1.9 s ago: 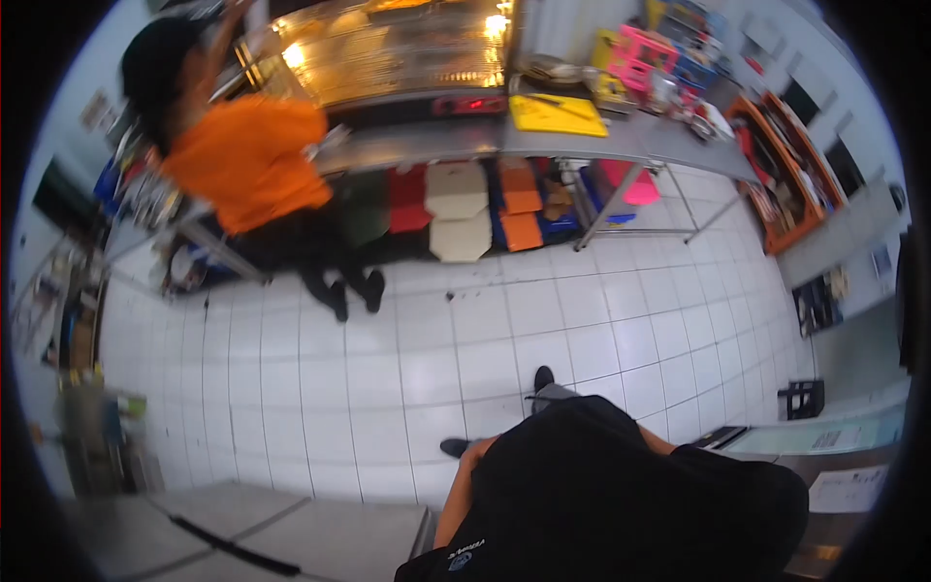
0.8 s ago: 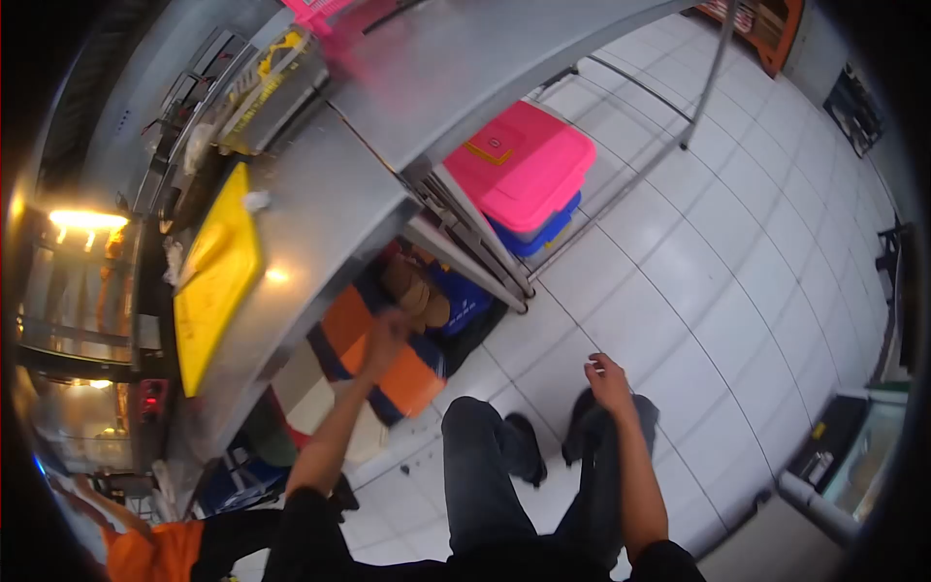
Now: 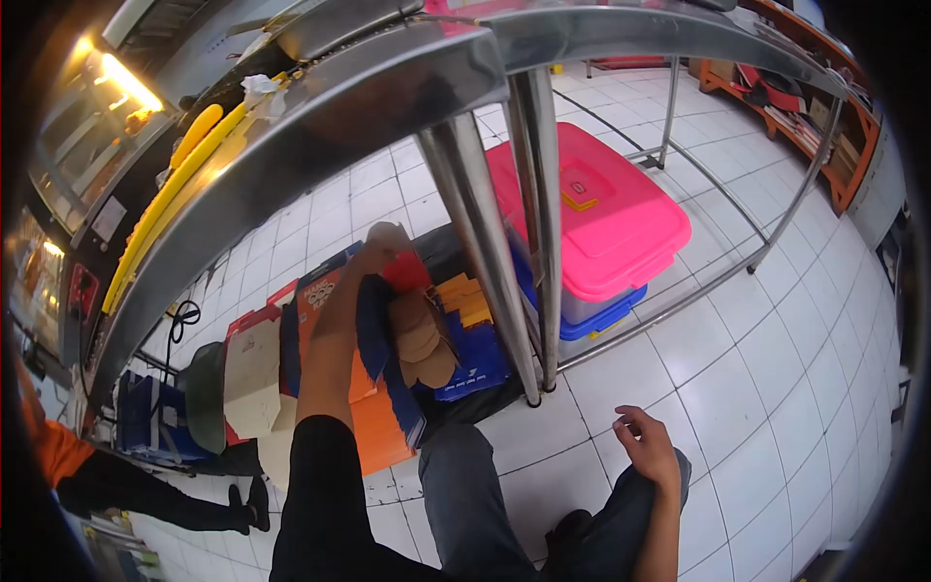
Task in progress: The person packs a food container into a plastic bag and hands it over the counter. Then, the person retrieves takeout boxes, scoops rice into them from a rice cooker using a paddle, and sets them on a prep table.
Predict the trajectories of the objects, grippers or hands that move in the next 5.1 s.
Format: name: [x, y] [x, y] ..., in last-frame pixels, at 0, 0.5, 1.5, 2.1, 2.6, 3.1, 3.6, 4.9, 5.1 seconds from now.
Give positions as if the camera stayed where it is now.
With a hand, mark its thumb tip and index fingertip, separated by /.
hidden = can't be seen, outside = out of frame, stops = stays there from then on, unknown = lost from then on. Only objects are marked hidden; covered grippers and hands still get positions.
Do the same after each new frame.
red paper takeout box: [403, 268] [404, 265] [356, 271] [383, 292] [318, 418] [334, 459] [325, 469] outside hidden
red paper takeout box: hidden hidden [422, 279] [487, 300] [487, 300] [487, 298] [470, 297] hidden hidden
left hand: [396, 259]/[397, 254] [395, 253]/[399, 249] [303, 266]/[305, 250] [345, 287]/[348, 277] [304, 464]/[297, 461] [337, 487]/[334, 484] [317, 505]/[312, 502] [129, 576]/[142, 573] unknown
right hand: [618, 427]/[620, 412] [609, 424]/[611, 411] [438, 406]/[470, 342] [399, 322]/[430, 278] [408, 265]/[427, 234] [470, 309]/[488, 284] [483, 311]/[489, 288] outside/[170, 540] unknown

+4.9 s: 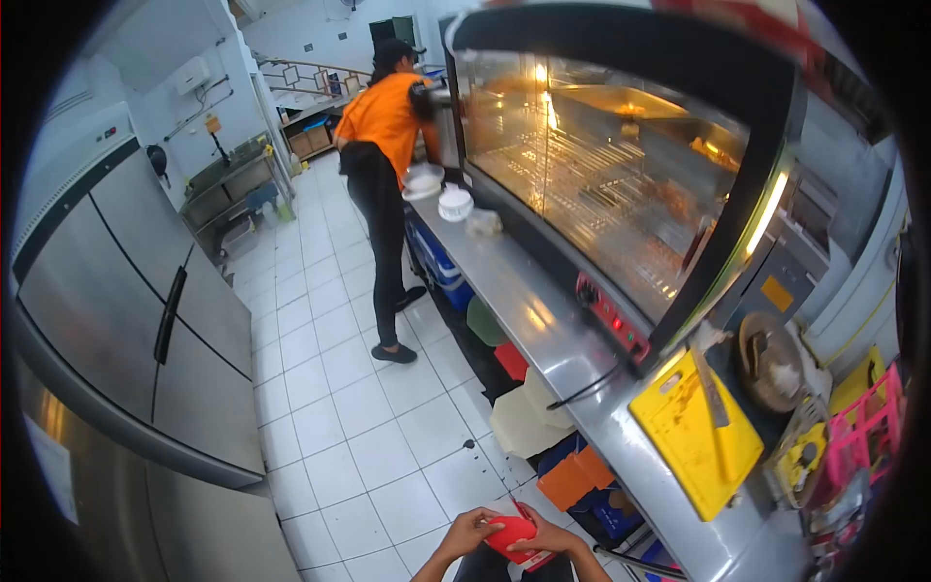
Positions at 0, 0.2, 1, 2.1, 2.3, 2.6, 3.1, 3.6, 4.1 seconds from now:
red paper takeout box: [511, 537] [469, 553] [337, 419] [230, 280] [227, 275] [238, 282] [277, 256] [296, 207] [329, 166]
red paper takeout box: [535, 550] [492, 537] [381, 326] [344, 412] [339, 399] [333, 401] [330, 390] [335, 299] [320, 185]
left hand: [504, 525]/[503, 519] [441, 524]/[442, 518] [349, 374]/[362, 367] [205, 287]/[228, 289] [206, 285]/[223, 287] [225, 291]/[229, 293] [261, 258]/[266, 262] [281, 209]/[282, 212] [311, 169]/[322, 177]
right hand: [514, 545]/[523, 505] [477, 565]/[485, 507] [399, 337]/[408, 344] [338, 417]/[382, 445] [337, 400]/[380, 427] [325, 407]/[367, 437] [321, 391]/[351, 415] [334, 303]/[364, 320] [323, 198]/[340, 209]

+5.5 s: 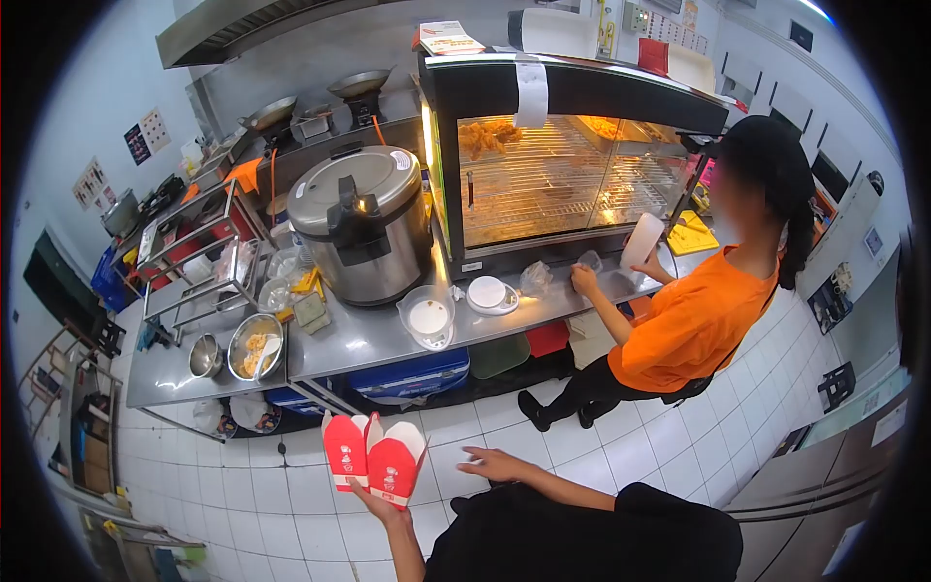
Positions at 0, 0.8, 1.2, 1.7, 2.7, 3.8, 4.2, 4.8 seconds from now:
red paper takeout box: [348, 450] [358, 480] [375, 548] [385, 516] [404, 503] hidden hidden hidden
red paper takeout box: [396, 463] [398, 500] [404, 561] [412, 540] [438, 513] hidden hidden hidden
left hand: [349, 482]/[360, 462] [351, 506]/[359, 494] [369, 546]/[352, 553] [378, 524]/[351, 522] [399, 509]/[375, 526] unknown
right hand: [463, 469]/[468, 448] [536, 481]/[543, 479] [559, 528]/[562, 534] [553, 523]/[556, 526] [552, 138]/[556, 129] [533, 132]/[530, 129] stops

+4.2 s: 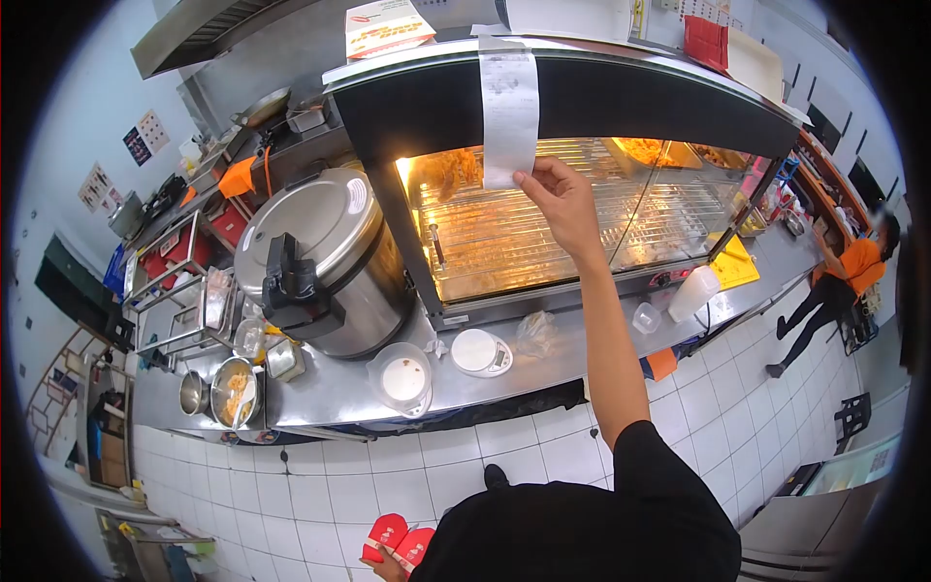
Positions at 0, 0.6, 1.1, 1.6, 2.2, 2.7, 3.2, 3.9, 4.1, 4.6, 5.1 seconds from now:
red paper takeout box: hidden hidden hidden hidden [356, 541] [304, 581] [202, 531] [195, 496] [192, 493] [184, 471] [175, 460]
red paper takeout box: hidden hidden hidden hidden [393, 554] [331, 581] [221, 543] [200, 504] [197, 502] [197, 484] [189, 475]
white plastic rice paddle: hidden hidden hidden hidden hidden hidden hidden hidden [207, 434] [190, 416] [201, 400]
right hand: [520, 176]/[516, 168] [519, 180]/[516, 173] [519, 181]/[516, 173] [518, 182]/[515, 174] [528, 188]/[545, 152] [302, 469]/[296, 451] [285, 495]/[291, 492] [244, 431]/[249, 425] [208, 438]/[207, 430] [190, 421]/[196, 415] [202, 406]/[208, 408]

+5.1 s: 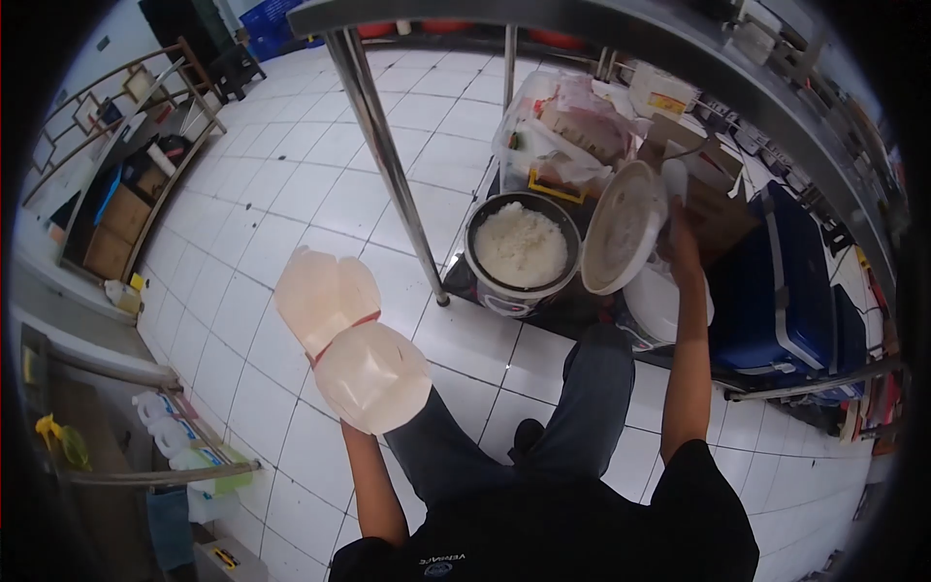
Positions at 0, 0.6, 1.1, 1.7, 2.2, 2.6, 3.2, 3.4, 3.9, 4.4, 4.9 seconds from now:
red paper takeout box: [326, 301] [401, 304] [431, 288] [422, 281] [420, 277] [429, 270] [446, 279] [454, 298] [408, 291] [433, 279] [434, 276]
red paper takeout box: [372, 377] [448, 340] [472, 327] [467, 324] [455, 322] [464, 324] [470, 345] [478, 371] [447, 337] [469, 315] [469, 311]
white plastic rice paddle: [673, 183] [530, 205] [529, 231] [533, 238] [506, 249] [509, 256] [511, 237] [453, 275] [519, 229] [506, 257] [506, 262]
left hand: [312, 361]/[340, 332] [392, 357]/[415, 331] [434, 329]/[453, 305] [421, 323]/[442, 301] [420, 312]/[444, 292] [411, 310]/[437, 288] [414, 315]/[446, 298] [423, 326]/[455, 311] [408, 339]/[426, 316] [436, 312]/[453, 292] [433, 306]/[452, 285]
right hand: [677, 199]/[662, 215] [538, 199]/[541, 199] [530, 215]/[532, 213] [542, 230]/[545, 229] [520, 243]/[525, 246] [523, 243]/[525, 255] [527, 221]/[533, 237] [482, 272]/[490, 270] [527, 218]/[530, 220] [517, 248]/[519, 249] [516, 259]/[516, 258]

